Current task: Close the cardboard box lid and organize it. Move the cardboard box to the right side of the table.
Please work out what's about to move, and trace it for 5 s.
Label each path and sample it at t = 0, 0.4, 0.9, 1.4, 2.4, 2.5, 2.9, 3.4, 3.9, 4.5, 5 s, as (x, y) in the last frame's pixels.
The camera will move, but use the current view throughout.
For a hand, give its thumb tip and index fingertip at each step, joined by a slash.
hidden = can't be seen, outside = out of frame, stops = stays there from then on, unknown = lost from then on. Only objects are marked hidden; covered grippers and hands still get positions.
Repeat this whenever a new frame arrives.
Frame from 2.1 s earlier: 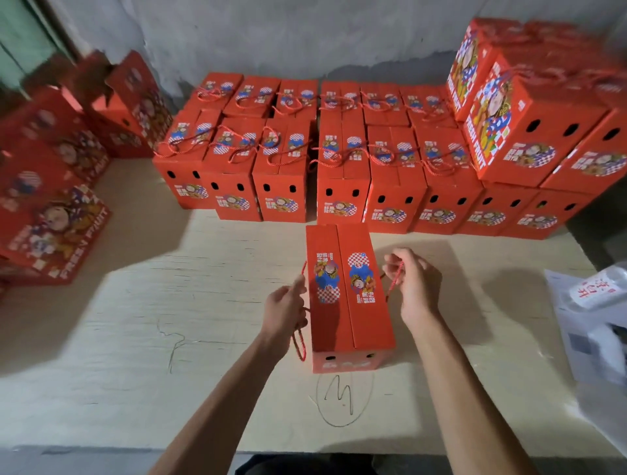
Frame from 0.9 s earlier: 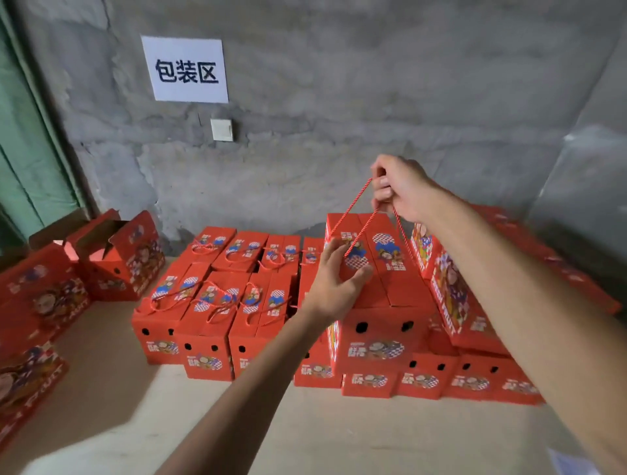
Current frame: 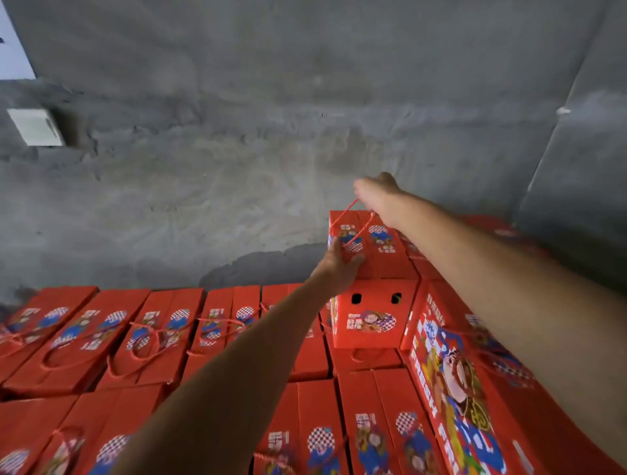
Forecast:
left hand: (362, 253)/(347, 236) (369, 259)/(359, 244) outside/(70, 466) unknown
right hand: (359, 188)/(361, 188) (366, 225)/(376, 238) outside/(114, 454) unknown

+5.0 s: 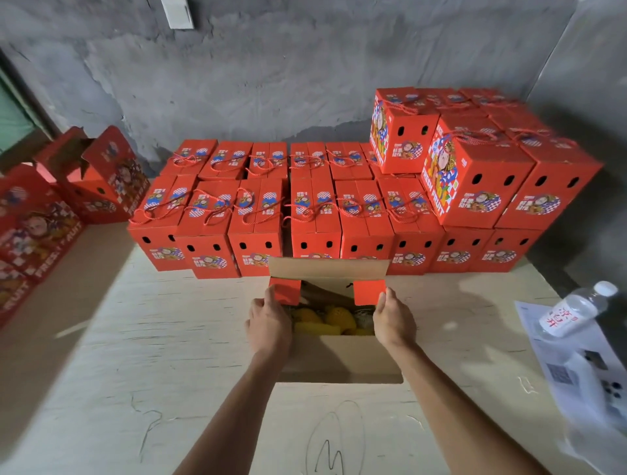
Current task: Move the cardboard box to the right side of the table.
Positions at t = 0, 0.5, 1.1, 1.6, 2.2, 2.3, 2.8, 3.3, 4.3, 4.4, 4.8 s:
left hand: (274, 303)/(274, 286) (286, 297)/(268, 283) (282, 303)/(264, 280) (280, 304)/(264, 280) (281, 307)/(265, 281) (280, 307)/(266, 286) (285, 305)/(268, 284) (307, 299)/(274, 275) (277, 307)/(284, 305) (263, 323)/(280, 319) (285, 326)/(270, 293)
right hand: (386, 293)/(387, 296) (374, 289)/(380, 296) (326, 304)/(330, 299) (349, 286)/(345, 291) (338, 246)/(347, 250) (341, 266)/(355, 262) (340, 260)/(348, 268) (354, 290)/(356, 273) (372, 311)/(369, 311) (380, 311)/(371, 305) (375, 334)/(377, 316)

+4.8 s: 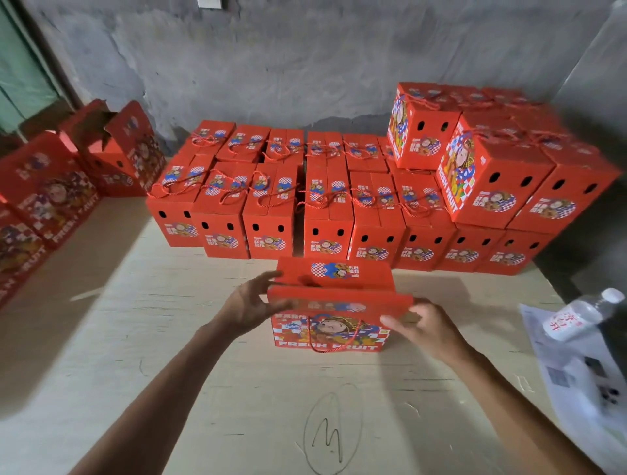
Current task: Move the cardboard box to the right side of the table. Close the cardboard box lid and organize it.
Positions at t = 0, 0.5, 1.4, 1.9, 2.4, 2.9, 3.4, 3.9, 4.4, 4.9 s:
red cardboard fruit box with rope handles: (333, 306) (335, 307) (319, 328) (315, 328) (313, 317) (378, 177) (438, 186) (427, 189) (444, 168) (444, 168)
left hand: (297, 301)/(283, 271) (316, 280)/(308, 282) (304, 271)/(268, 252) (292, 281)/(279, 311) (288, 199)/(292, 229) (385, 104)/(398, 71) (440, 138)/(447, 125) (446, 129)/(450, 118) (192, 170)/(193, 157) outside
right hand: (384, 317)/(386, 301) (360, 276)/(370, 287) (343, 286)/(362, 298) (332, 277)/(340, 293) (301, 217)/(301, 233) (426, 16)/(415, 8) (474, 52)/(472, 57) (459, 91)/(467, 102) (193, 147)/(213, 158) outside

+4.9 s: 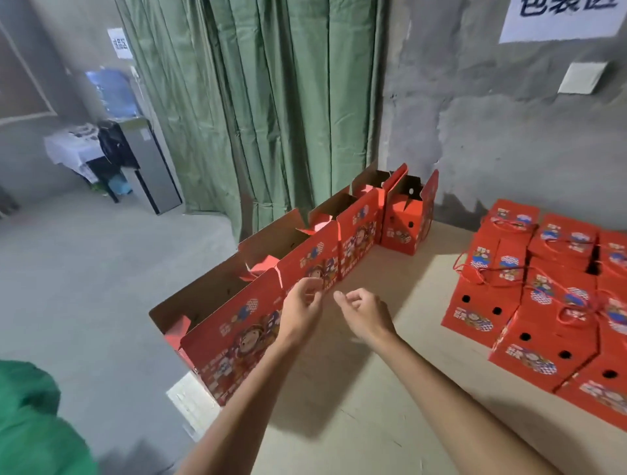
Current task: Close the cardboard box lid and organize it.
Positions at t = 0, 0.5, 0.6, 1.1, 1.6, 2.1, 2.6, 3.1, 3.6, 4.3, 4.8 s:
red cardboard fruit box with rope handles: (409, 213) (409, 213) (409, 213) (409, 220) (422, 231) (451, 333) outside outside outside outside outside
left hand: (318, 290)/(323, 284) (386, 207)/(391, 201) (392, 196)/(395, 191) (394, 194)/(392, 185) (401, 195)/(400, 200) (448, 298)/(431, 297) outside outside outside outside outside
right hand: (335, 291)/(343, 302) (411, 201)/(414, 216) (415, 190)/(418, 201) (416, 196)/(421, 203) (447, 211)/(442, 224) (528, 319)/(520, 335) outside outside outside outside outside

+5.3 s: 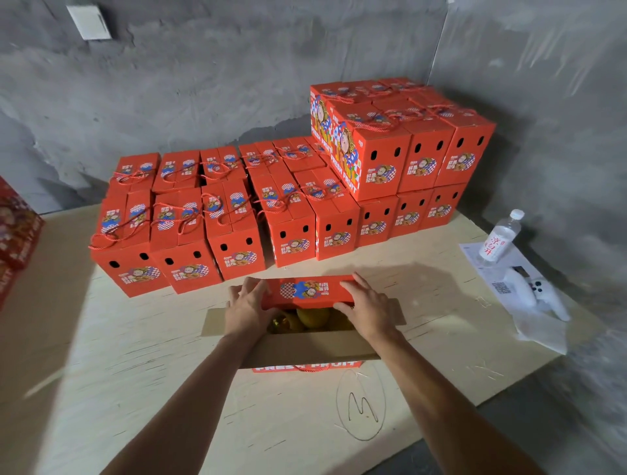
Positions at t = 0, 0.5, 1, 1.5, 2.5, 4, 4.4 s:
red cardboard fruit box with rope handles: (306, 323) (306, 322) (306, 323) (306, 324) (307, 325) (282, 351) (267, 369)
left hand: (281, 307)/(270, 291) (280, 306)/(268, 283) (255, 302)/(265, 312) (258, 341)/(256, 303) (290, 295)/(284, 284) (242, 332)/(231, 357) (176, 270)/(189, 291)
right hand: (332, 306)/(342, 281) (336, 300)/(334, 302) (340, 307)/(336, 303) (353, 338)/(350, 317) (330, 289)/(329, 275) (268, 299)/(279, 321) (170, 270)/(185, 310)

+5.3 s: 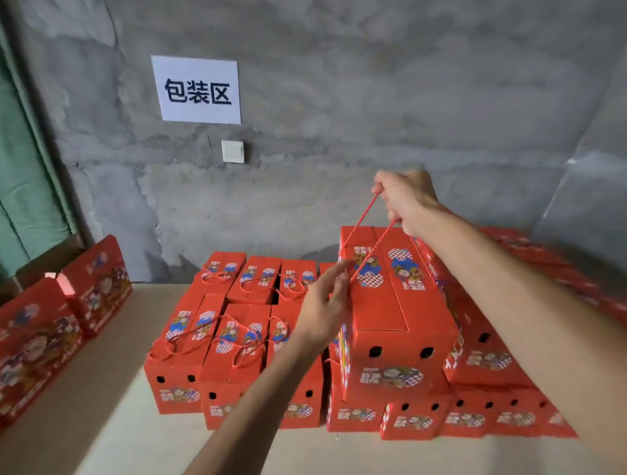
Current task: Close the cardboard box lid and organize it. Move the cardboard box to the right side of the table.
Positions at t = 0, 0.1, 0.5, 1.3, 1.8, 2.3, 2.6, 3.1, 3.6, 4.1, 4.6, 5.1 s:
red cardboard fruit box with rope handles: (392, 309) (400, 298) (412, 309) (398, 265) stops
left hand: (345, 274)/(353, 261) (370, 272)/(370, 260) (412, 323)/(396, 291) (393, 274)/(381, 255) (382, 267)/(382, 260) (152, 335)/(156, 346) outside outside outside outside outside outside
right hand: (376, 183)/(374, 194) (396, 187)/(392, 200) (422, 272)/(421, 276) (398, 275)/(405, 254) (385, 282)/(383, 252) (158, 362)/(156, 323) outside outside outside outside (332, 451)/(313, 434) outside

